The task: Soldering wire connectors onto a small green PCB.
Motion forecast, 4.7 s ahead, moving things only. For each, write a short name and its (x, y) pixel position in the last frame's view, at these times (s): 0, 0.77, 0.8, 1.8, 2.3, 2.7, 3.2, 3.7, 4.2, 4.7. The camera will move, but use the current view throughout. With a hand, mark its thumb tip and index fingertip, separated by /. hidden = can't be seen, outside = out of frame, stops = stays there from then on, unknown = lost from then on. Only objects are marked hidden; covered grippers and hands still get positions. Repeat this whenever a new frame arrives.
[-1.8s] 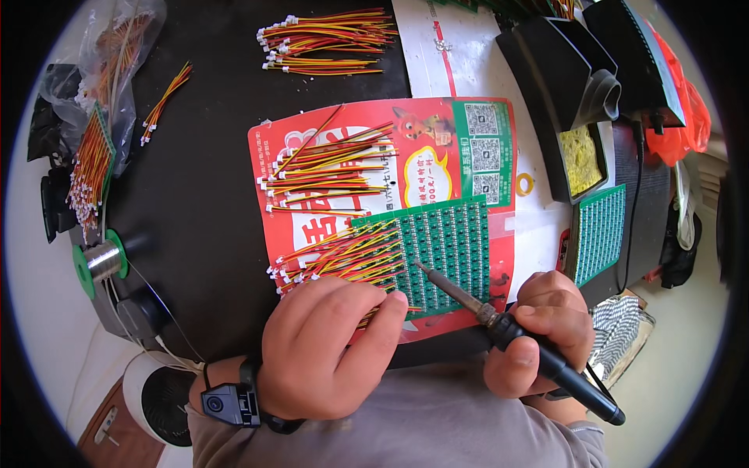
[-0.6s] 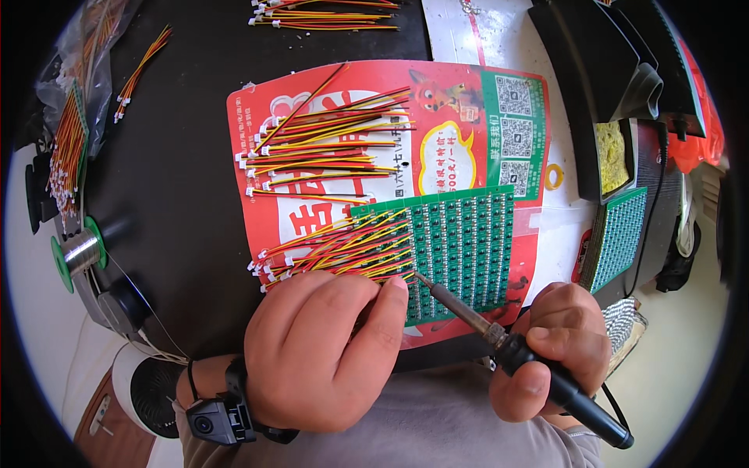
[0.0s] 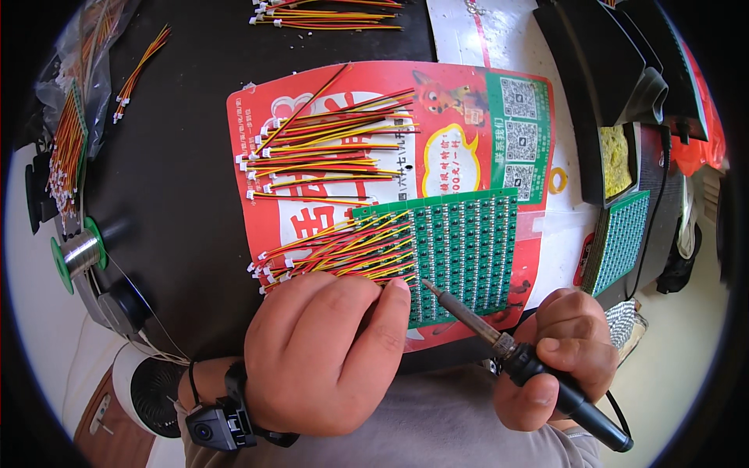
left hand: (367, 308)/(393, 283) (370, 310)/(399, 291) (370, 310)/(398, 291) (372, 310)/(394, 291) (386, 319)/(393, 296) (373, 315)/(392, 295) (384, 325)/(391, 297) (371, 310)/(394, 285) (303, 276)/(317, 260) (247, 191)/(250, 178)

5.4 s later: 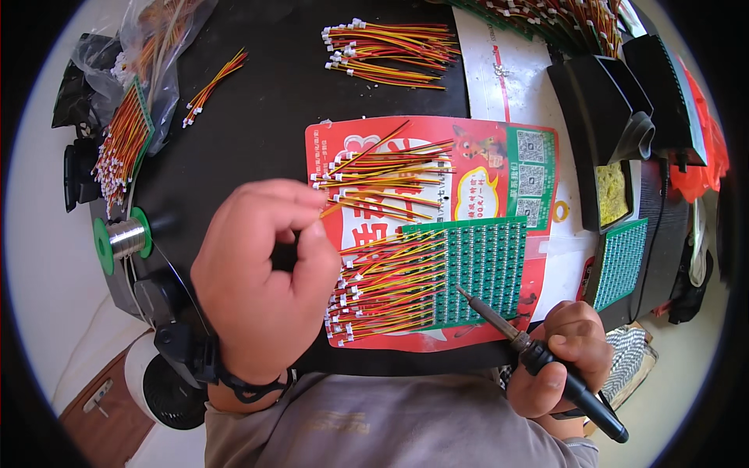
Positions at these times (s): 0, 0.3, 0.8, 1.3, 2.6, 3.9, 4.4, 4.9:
soldering iron with black handle: (538, 358) (539, 357) (537, 355) (536, 353) (521, 357) stops
red-yellow-black wire connector: (332, 208) (401, 264) (423, 336) (432, 328) (407, 300) stops
left hand: (309, 219)/(308, 214) (336, 252)/(360, 231) (397, 318)/(419, 302) (399, 328)/(434, 318) (407, 326)/(419, 301) (396, 318)/(423, 298) stops

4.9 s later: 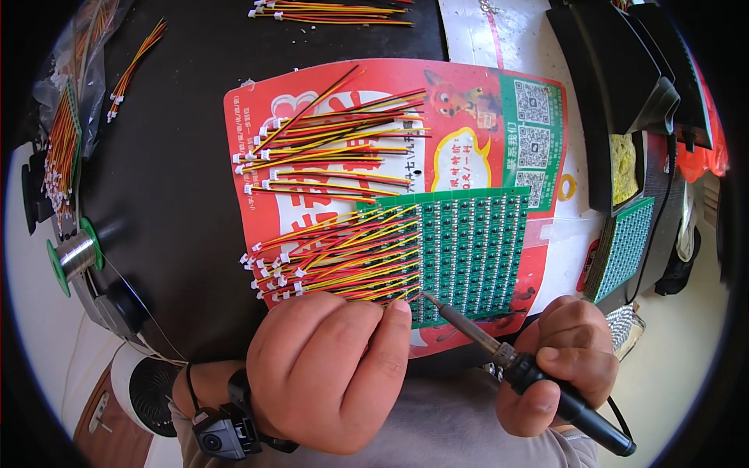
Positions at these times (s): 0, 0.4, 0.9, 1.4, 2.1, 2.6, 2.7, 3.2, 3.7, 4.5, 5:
soldering iron with black handle: (524, 372) (523, 372) (531, 373) (525, 372) (529, 374) (533, 373) (535, 376) (543, 377) (538, 374) (534, 377) (528, 376)
red-yellow-black wire connector: hidden hidden hidden hidden hidden hidden (311, 135) (261, 226) (397, 356) (422, 337) (387, 302)
right hand: (525, 400)/(548, 357) (521, 396)/(545, 355) (530, 400)/(553, 359) (521, 400)/(545, 359) (536, 409)/(554, 360) (522, 392)/(554, 356) (522, 394)/(555, 357) (530, 398)/(561, 359) (525, 399)/(557, 360) (540, 410)/(561, 363) (522, 406)/(546, 364)

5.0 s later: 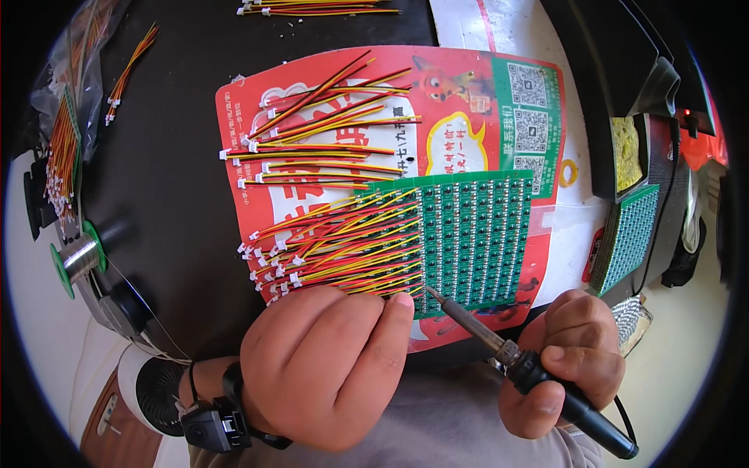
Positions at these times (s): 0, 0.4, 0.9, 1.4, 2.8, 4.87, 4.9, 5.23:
red-yellow-black wire connector: hidden hidden hidden hidden hidden (405, 370) (408, 378) (421, 350)
left hand: (368, 315)/(399, 298) (374, 316)/(399, 293) (370, 306)/(394, 289) (379, 327)/(389, 301) (371, 313)/(396, 290) (367, 348)/(393, 343) (378, 354)/(402, 344) (377, 340)/(407, 335)

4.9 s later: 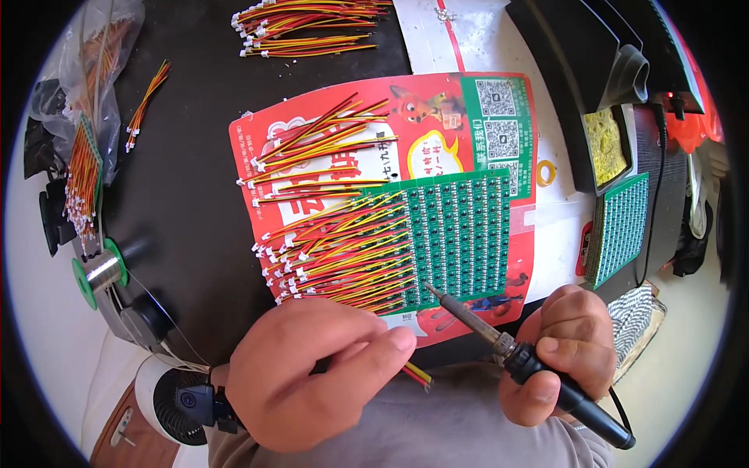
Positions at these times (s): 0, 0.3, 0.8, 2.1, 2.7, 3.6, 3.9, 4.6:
red-yellow-black wire connector: (406, 367) (420, 344) (384, 301) (386, 291) (388, 301) stops
left hand: (380, 348)/(397, 335) (381, 337)/(404, 329) (372, 316)/(398, 302) (388, 318)/(394, 300) (374, 318)/(400, 299) (389, 326)/(396, 303) (385, 326)/(397, 304) (378, 317)/(398, 296)
right hand: (522, 389)/(543, 348) (523, 388)/(544, 347) (518, 389)/(538, 351) (516, 391)/(539, 351) (515, 388)/(538, 351) (515, 398)/(539, 356) (511, 392)/(534, 355) (507, 391)/(531, 354)

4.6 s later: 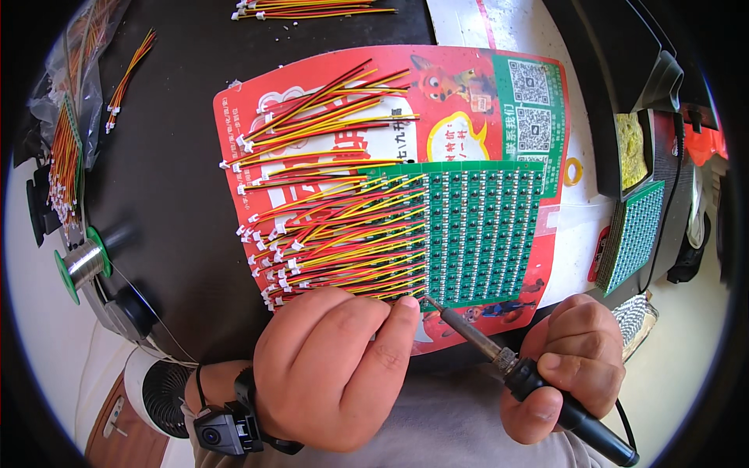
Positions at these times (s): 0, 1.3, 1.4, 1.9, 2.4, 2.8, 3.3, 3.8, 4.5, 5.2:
soldering iron with black handle: (527, 379) (534, 382) (541, 382) (555, 377) (555, 377) (565, 367) (554, 374) (552, 377) (543, 378) (534, 378)
red-yellow-black wire connector: hidden hidden hidden (313, 147) (205, 215) (176, 247) (294, 259) (280, 288) (404, 366) (394, 303)
left hand: (380, 319)/(405, 300) (382, 311)/(402, 296) (386, 308)/(406, 296) (227, 210)/(218, 185) (201, 223)/(188, 215) (201, 269)/(233, 237) (267, 337)/(298, 334) (305, 334)/(265, 257) (366, 346)/(394, 342) (385, 326)/(407, 306)
right hand: (521, 409)/(546, 368) (536, 412)/(558, 367) (545, 415)/(564, 367) (555, 407)/(580, 352) (559, 405)/(582, 355) (563, 386)/(586, 345) (552, 390)/(576, 354) (549, 397)/(572, 357) (523, 404)/(564, 362) (515, 400)/(547, 363)

